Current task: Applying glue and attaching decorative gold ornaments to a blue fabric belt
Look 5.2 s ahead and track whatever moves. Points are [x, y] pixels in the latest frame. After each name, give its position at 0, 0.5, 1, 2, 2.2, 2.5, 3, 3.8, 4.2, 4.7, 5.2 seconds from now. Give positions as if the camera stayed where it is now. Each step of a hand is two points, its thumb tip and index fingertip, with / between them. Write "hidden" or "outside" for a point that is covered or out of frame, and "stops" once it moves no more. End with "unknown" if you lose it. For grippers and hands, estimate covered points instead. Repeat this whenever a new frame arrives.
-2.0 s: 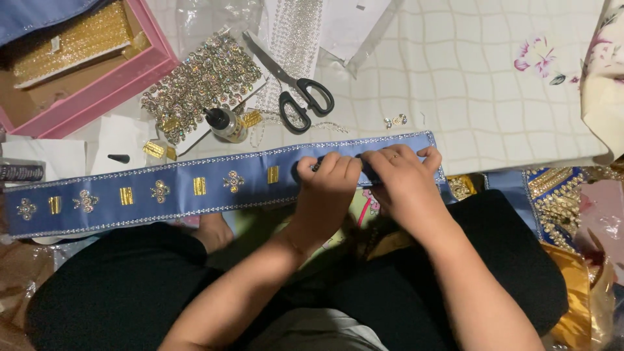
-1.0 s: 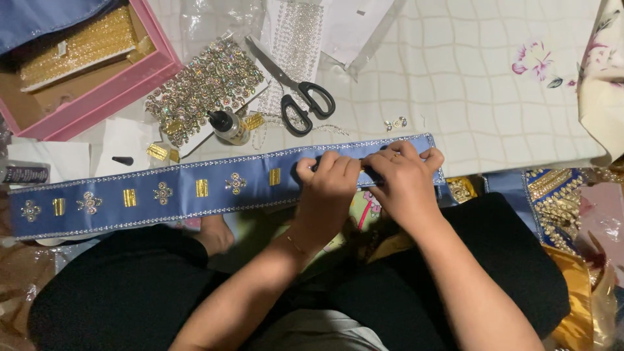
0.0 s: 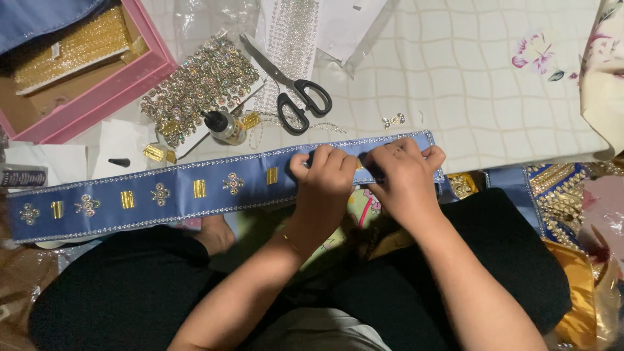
blue decorated fabric belt: [227, 185] [226, 186] [227, 186] [226, 187] [225, 186] [225, 185] [221, 186] [215, 187] stops
left hand: [338, 175]/[350, 168] [338, 165]/[350, 170] [343, 172]/[351, 172] [342, 167]/[348, 175] [361, 195]/[351, 164] [367, 202]/[340, 158] [316, 208]/[326, 190] [317, 178]/[321, 167] [263, 181]/[272, 162] [285, 229]/[283, 202] [292, 232]/[290, 199]
right hand: [372, 187]/[372, 167] [372, 189]/[374, 167] [367, 186]/[363, 166] [375, 190]/[370, 165] [378, 196]/[371, 162] [365, 194]/[366, 160] [354, 177]/[354, 159] [352, 181]/[351, 160] [356, 179]/[353, 157] [306, 208]/[303, 175] [306, 204]/[307, 172]

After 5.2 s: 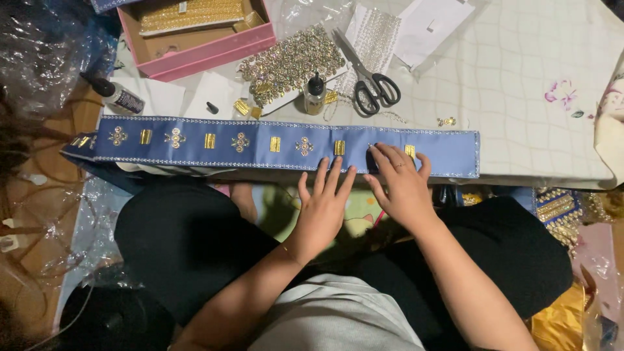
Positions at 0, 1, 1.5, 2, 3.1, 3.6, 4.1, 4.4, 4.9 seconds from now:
small rhinestone ornament: [447, 122] [447, 122] [444, 124] [435, 121] [438, 114] [448, 138] [403, 155] [360, 146] [330, 140]
left hand: [340, 204]/[353, 168] [335, 168]/[330, 157] [390, 165]/[392, 156] [382, 159]/[383, 154] [407, 171]/[418, 159] [418, 145]/[429, 126] [387, 158]/[392, 139] [347, 147]/[352, 133] [323, 141]/[321, 136]
right hand: [365, 175]/[372, 148] [455, 124]/[456, 117] [451, 130]/[455, 118] [443, 130]/[438, 118] [449, 123]/[445, 116] [455, 144]/[453, 145] [411, 158]/[405, 157] [372, 151]/[371, 149] [345, 148]/[342, 144]

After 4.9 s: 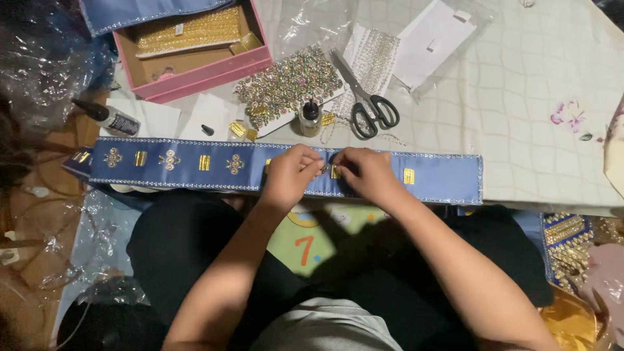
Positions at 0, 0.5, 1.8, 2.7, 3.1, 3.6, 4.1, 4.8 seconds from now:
small rhinestone ornament: [327, 165] [327, 160] [328, 149] [329, 148] [321, 157] hidden hidden hidden
clear glue bottle with black nozzle: [310, 118] [310, 118] [310, 118] [310, 118] [326, 121] [349, 125] [350, 126] [341, 128]
left hand: [320, 165]/[318, 159] [320, 165]/[321, 161] [323, 158]/[322, 159] [320, 136]/[297, 102] [324, 136]/[326, 101] [315, 133]/[331, 109] [340, 139]/[339, 111] [344, 146]/[338, 105]
right hand: [342, 172]/[339, 168] [345, 169]/[337, 158] [340, 163]/[344, 153] [344, 160]/[341, 150] [352, 115]/[342, 134] [348, 123]/[350, 113] [334, 143]/[346, 108] [330, 140]/[343, 109]

